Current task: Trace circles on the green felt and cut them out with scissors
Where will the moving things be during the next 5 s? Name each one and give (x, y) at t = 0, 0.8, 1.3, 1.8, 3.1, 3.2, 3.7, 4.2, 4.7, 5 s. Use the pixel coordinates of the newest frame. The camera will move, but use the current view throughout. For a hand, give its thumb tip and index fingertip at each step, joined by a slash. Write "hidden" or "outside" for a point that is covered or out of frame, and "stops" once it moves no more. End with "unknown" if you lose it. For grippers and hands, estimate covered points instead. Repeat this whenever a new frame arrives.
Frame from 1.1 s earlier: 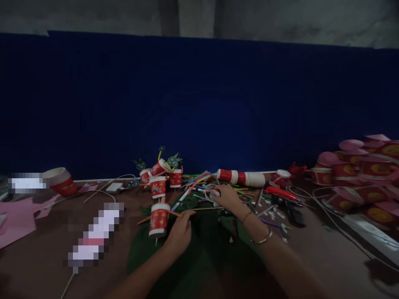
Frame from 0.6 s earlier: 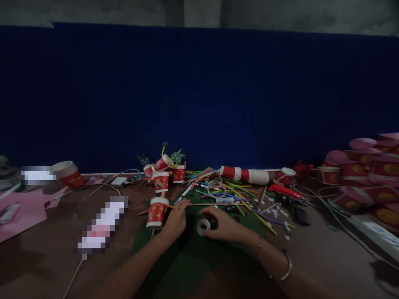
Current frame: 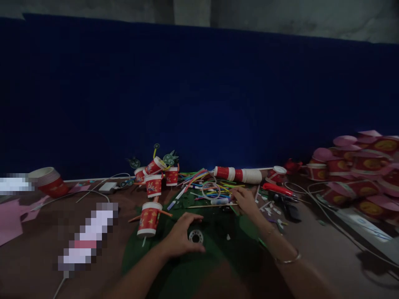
small clear tape roll: (196, 238) (194, 224) (195, 231) (194, 229) (187, 230) (187, 231) (187, 230) (186, 232) (185, 229) (185, 227)
round green felt piece: (234, 235) (269, 250) (208, 243) (206, 256) (194, 257) (194, 257) (194, 257) (194, 257) (194, 257) (198, 240)
left hand: (203, 251)/(203, 219) (195, 230)/(197, 210) (197, 242)/(203, 215) (196, 256)/(194, 209) (175, 210)/(178, 204) (176, 210)/(179, 204) (178, 211)/(181, 207) (191, 244)/(191, 212) (189, 237)/(190, 211) (188, 236)/(190, 210)
right hand: (232, 194)/(231, 196) (265, 220)/(259, 220) (208, 214)/(201, 209) (204, 233)/(196, 213) (192, 239)/(187, 218) (191, 239)/(186, 220) (190, 236)/(188, 221) (217, 197)/(213, 194) (217, 204)/(214, 204) (226, 223)/(218, 211)

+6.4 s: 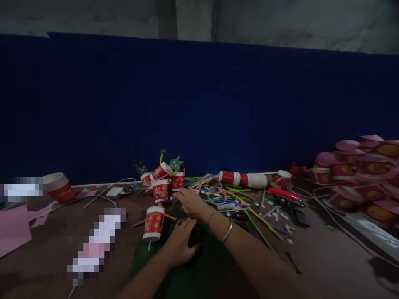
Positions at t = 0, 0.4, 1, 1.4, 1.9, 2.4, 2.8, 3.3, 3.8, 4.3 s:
small clear tape roll: (195, 237) (194, 237) (194, 235) (195, 236) (197, 234) (195, 236) (195, 236) (194, 236) (193, 238) (202, 217)
white marker pen: (176, 198) (192, 193) (195, 194) (203, 191) (209, 207) (212, 226) (209, 228) (208, 228) (202, 236) hidden
left hand: (197, 245)/(201, 223) (195, 244)/(200, 222) (196, 244)/(200, 220) (196, 245)/(198, 217) (197, 253)/(201, 237) (197, 265)/(202, 239) (196, 266)/(202, 240) (199, 276)/(209, 250) (206, 279)/(209, 262) (208, 278)/(208, 260)
right hand: (181, 202)/(173, 195) (193, 199)/(190, 196) (194, 207)/(191, 189) (205, 194)/(198, 188) (206, 213)/(210, 209) (203, 227)/(207, 222) (203, 230)/(207, 225) (209, 234)/(207, 225) (203, 246)/(202, 232) (207, 211)/(205, 215)

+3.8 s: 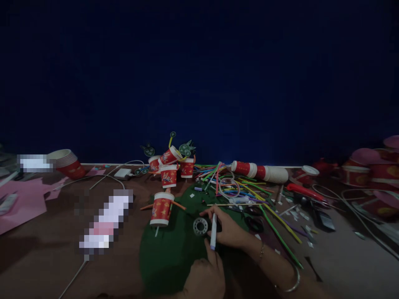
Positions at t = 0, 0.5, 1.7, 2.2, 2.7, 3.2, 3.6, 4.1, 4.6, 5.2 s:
small clear tape roll: (200, 227) (211, 207) (205, 225) (203, 222) stops
white marker pen: (214, 231) hidden (201, 222) (196, 219) (218, 206) (218, 216) (219, 216) (220, 215) (221, 214) (200, 198)
left hand: (211, 266)/(215, 250) (214, 266)/(215, 249) (212, 268)/(214, 245) (215, 267)/(215, 246) (212, 253)/(213, 238) (200, 251)/(204, 228) (199, 250)/(204, 228) (196, 250)/(203, 227) (202, 245)/(205, 225) (210, 242)/(208, 225)
right hand: (211, 236)/(211, 222) (218, 202)/(215, 206) (209, 232)/(203, 216) (202, 229)/(198, 213) (207, 208)/(215, 201) (207, 211)/(215, 210) (208, 213)/(215, 210) (209, 212)/(216, 209) (209, 208)/(217, 209) (190, 201)/(196, 204)

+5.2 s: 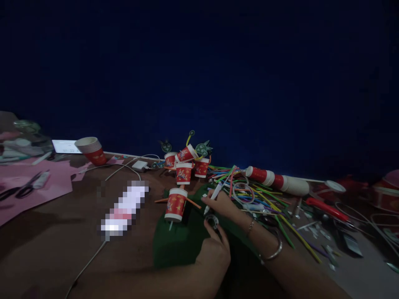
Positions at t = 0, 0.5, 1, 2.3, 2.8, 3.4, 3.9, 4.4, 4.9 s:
white marker pen: (213, 198) (201, 203) (198, 203) (226, 205) (235, 213) (222, 220) (221, 219) (221, 219) (212, 263)
left hand: (220, 243)/(218, 226) (217, 246)/(219, 228) (217, 246)/(218, 226) (215, 241)/(215, 224) (213, 238)/(214, 223) (210, 235)/(213, 220) (213, 208)/(209, 207) (209, 226)/(205, 220) (213, 231)/(204, 220)
right hand: (203, 199)/(209, 203) (196, 209)/(200, 211) (195, 210)/(200, 212) (218, 203)/(222, 210) (225, 208)/(220, 211) (216, 226)/(213, 215) (215, 229)/(214, 213) (214, 229)/(214, 212) (210, 257)/(208, 252)

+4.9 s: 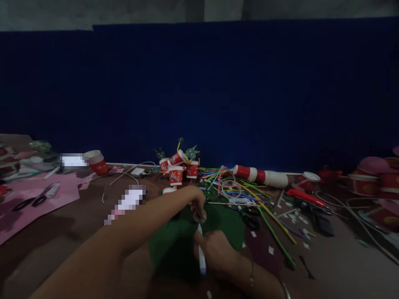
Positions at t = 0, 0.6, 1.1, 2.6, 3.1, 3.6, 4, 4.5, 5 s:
small clear tape roll: (199, 216) (199, 217) (199, 217) (199, 217) (199, 217) (198, 215) (212, 223) (205, 222) (204, 223)
white marker pen: (201, 251) (184, 237) (185, 233) (220, 213) (219, 204) (218, 204) (222, 203) stops
red paper cup with straw arms: (170, 191) (170, 191) (170, 191) (170, 191) (170, 191) (170, 191) (174, 202) (170, 200) (169, 199)
left hand: (202, 224)/(195, 215) (201, 225)/(194, 214) (202, 225)/(194, 215) (198, 222)/(195, 213) (204, 221)/(197, 216) (207, 206)/(203, 191) (212, 231)/(214, 218) (204, 228)/(207, 214) (206, 232)/(203, 217)
right hand: (199, 245)/(198, 242) (186, 240)/(185, 233) (187, 238)/(185, 231) (210, 216)/(215, 223) (219, 201)/(221, 208) (220, 200)/(221, 206) (226, 199)/(225, 205) (224, 196)/(216, 200) (223, 197)/(216, 202)

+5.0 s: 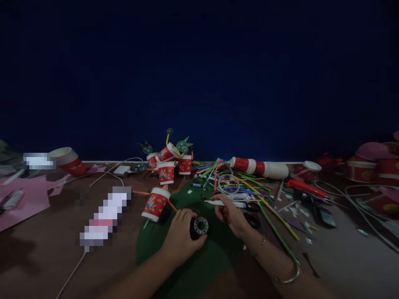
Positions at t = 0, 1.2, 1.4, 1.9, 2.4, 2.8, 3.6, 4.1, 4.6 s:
small clear tape roll: (200, 226) (205, 220) (205, 220) (206, 218) (206, 218) (205, 218) (204, 219) (201, 221) (205, 219)
white marker pen: (221, 203) (223, 205) (224, 205) (225, 203) (220, 210) (217, 211) (203, 203) (204, 214) (215, 210)
left hand: (202, 235)/(198, 219) (203, 229)/(204, 214) (203, 228)/(204, 212) (204, 227)/(204, 211) (206, 226)/(205, 213) (205, 227)/(204, 213) (205, 227)/(203, 216) stops
right hand: (220, 196)/(212, 201) (218, 201)/(215, 201) (218, 201)/(215, 201) (217, 203)/(216, 204) (214, 210)/(216, 214) (211, 210)/(213, 215) (201, 208)/(206, 213) (202, 216)/(204, 216) (208, 211)/(207, 216)

